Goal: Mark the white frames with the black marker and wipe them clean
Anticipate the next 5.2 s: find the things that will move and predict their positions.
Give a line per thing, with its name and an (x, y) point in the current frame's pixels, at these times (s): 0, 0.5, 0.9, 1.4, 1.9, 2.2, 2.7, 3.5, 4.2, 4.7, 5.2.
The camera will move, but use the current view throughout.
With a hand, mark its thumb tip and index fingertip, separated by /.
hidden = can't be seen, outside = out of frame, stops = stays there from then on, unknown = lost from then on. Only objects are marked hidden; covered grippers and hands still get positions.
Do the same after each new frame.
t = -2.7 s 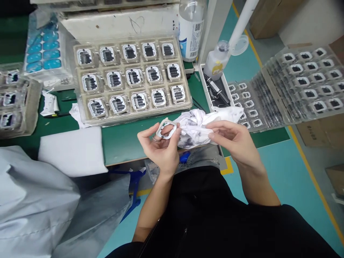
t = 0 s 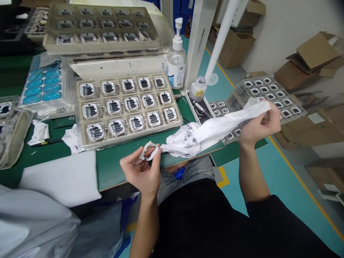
small white frame: (149, 151) (150, 151) (151, 151) (150, 150) (151, 150) (152, 150) (151, 151) (151, 151) (150, 152) (151, 150) (156, 148)
stained white cloth: (210, 133) (198, 124) (193, 121) (194, 122) (194, 120) (196, 123) (199, 125) (203, 128) (206, 130) (201, 136) (199, 136)
left hand: (162, 149)/(142, 150) (161, 149)/(143, 149) (162, 149)/(144, 149) (161, 149)/(144, 148) (161, 148)/(145, 147) (160, 149)/(145, 147) (161, 149)/(143, 148) (162, 149)/(144, 149) (162, 149)/(143, 150) (163, 148)/(144, 148) (170, 146)/(149, 144)
right hand: (265, 107)/(258, 101) (211, 74)/(209, 68) (201, 87)/(201, 68) (207, 87)/(200, 74) (205, 78)/(201, 74) (227, 75)/(223, 68) unknown

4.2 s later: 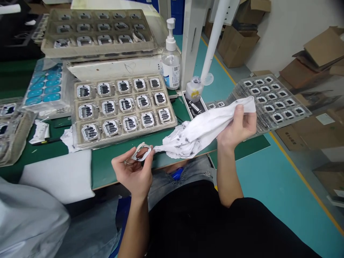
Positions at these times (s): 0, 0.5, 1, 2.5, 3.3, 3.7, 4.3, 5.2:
small white frame: (142, 152) (143, 150) (147, 148) (180, 144) (176, 142) (176, 143) (174, 142) (175, 146)
stained white cloth: (202, 131) (194, 136) (193, 137) (192, 134) stops
left hand: (154, 150)/(134, 150) (155, 148)/(136, 148) (161, 146)/(140, 145) (190, 145)/(175, 140) (190, 145)/(171, 138) (189, 146)/(172, 138) (186, 143)/(169, 137) (181, 146)/(172, 143)
right hand: (240, 109)/(246, 93) (219, 123)/(221, 110) (222, 127)/(219, 119) (191, 147)/(187, 147) (188, 146)/(185, 142) (189, 146)/(183, 143) (188, 145)/(182, 140) (190, 148)/(180, 147)

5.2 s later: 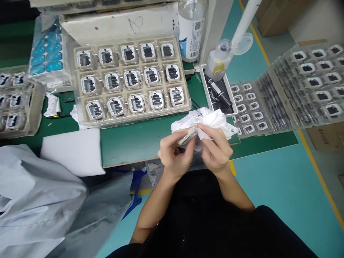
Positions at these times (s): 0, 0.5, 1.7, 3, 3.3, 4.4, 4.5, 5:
small white frame: (188, 136) (184, 133) (193, 133) (195, 134) (194, 134) (196, 135) (194, 134) (190, 134)
stained white cloth: (209, 121) (208, 122) (208, 123) (208, 123) (208, 123) (212, 125) (212, 125) (201, 130)
left hand: (195, 136)/(184, 132) (198, 135)/(179, 127) (201, 137)/(192, 127) (195, 139)/(196, 126) (193, 138)/(195, 127) (196, 137)/(199, 122) (199, 138)/(197, 122) (201, 144)/(190, 119)
right hand: (205, 139)/(193, 138) (208, 139)/(196, 141) (196, 143)/(184, 145) (198, 146)/(189, 145) (199, 149)/(188, 146) (205, 148)/(195, 146) (209, 146)/(201, 145) (205, 127)/(194, 126)

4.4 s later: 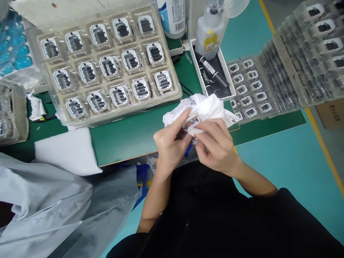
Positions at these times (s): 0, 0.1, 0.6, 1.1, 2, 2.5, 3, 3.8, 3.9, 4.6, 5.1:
small white frame: (191, 124) (189, 124) (183, 124) (166, 129) (166, 126) (168, 126) (171, 126) stops
stained white cloth: (205, 111) (206, 111) (193, 118) (192, 111) stops
black marker: (212, 72) (212, 72) (212, 72) (210, 67) (208, 142) (201, 147) (199, 148) (196, 150) (195, 150) (206, 151) (201, 146)
left hand: (191, 127)/(192, 110) (194, 127)/(190, 109) (195, 134)/(181, 107) (177, 138)/(162, 114) (182, 135)/(166, 113) (178, 133)/(169, 114) (175, 132)/(169, 114) (173, 132)/(170, 115) (173, 132)/(170, 115) (182, 136)/(169, 114) (177, 133)/(170, 113)
right hand: (201, 137)/(190, 136) (206, 135)/(196, 135) (199, 115)/(188, 115) (202, 68)/(206, 63) (184, 132)/(184, 129) (172, 134)/(179, 138) (171, 133)/(174, 140) (170, 133)/(174, 137) (170, 133)/(173, 137) (177, 139)/(186, 144) (175, 133)/(180, 134)

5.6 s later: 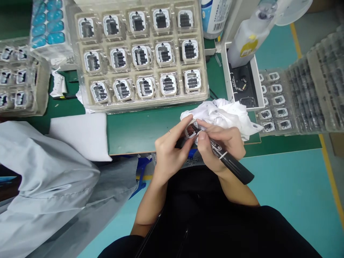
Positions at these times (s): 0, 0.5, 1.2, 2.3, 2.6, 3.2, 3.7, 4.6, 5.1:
black marker: (223, 155) (223, 154) (226, 151) (232, 157) (233, 158) (224, 158) (240, 159) (236, 158) (234, 156)
left hand: (192, 136)/(194, 116) (192, 135)/(193, 117) (194, 135)/(194, 118) (207, 146)/(195, 119) (205, 144)/(194, 118) (202, 141)/(194, 116) (202, 137)/(189, 115) (141, 94)/(146, 94) (142, 110)/(140, 105)
right hand: (198, 134)/(206, 138) (196, 134)/(206, 138) (199, 132)/(208, 137) (207, 136)/(213, 145) (205, 138)/(210, 145) (200, 135)/(206, 140) (214, 137)/(221, 143) (213, 137)/(221, 141) (211, 136)/(221, 140)

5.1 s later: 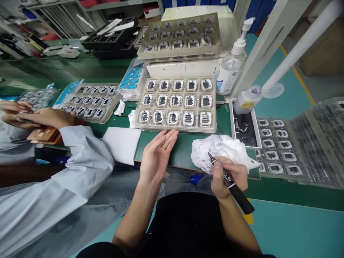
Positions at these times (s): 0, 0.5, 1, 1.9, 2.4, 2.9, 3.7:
black marker: (230, 183) (230, 183) (229, 183) (222, 180) (222, 180) (226, 181) (231, 173)
clear plastic compartment tray: (176, 102) (172, 93) (171, 72) (168, 35) (178, 35) (177, 39) (177, 39)
left hand: (167, 133)/(166, 129) (162, 100)/(158, 110) unknown
right hand: (213, 163)/(220, 167) (213, 161)/(220, 166) (213, 160)/(218, 166) (210, 160)/(213, 166) (209, 160)/(211, 167) (212, 158)/(216, 162) (213, 161)/(222, 157)

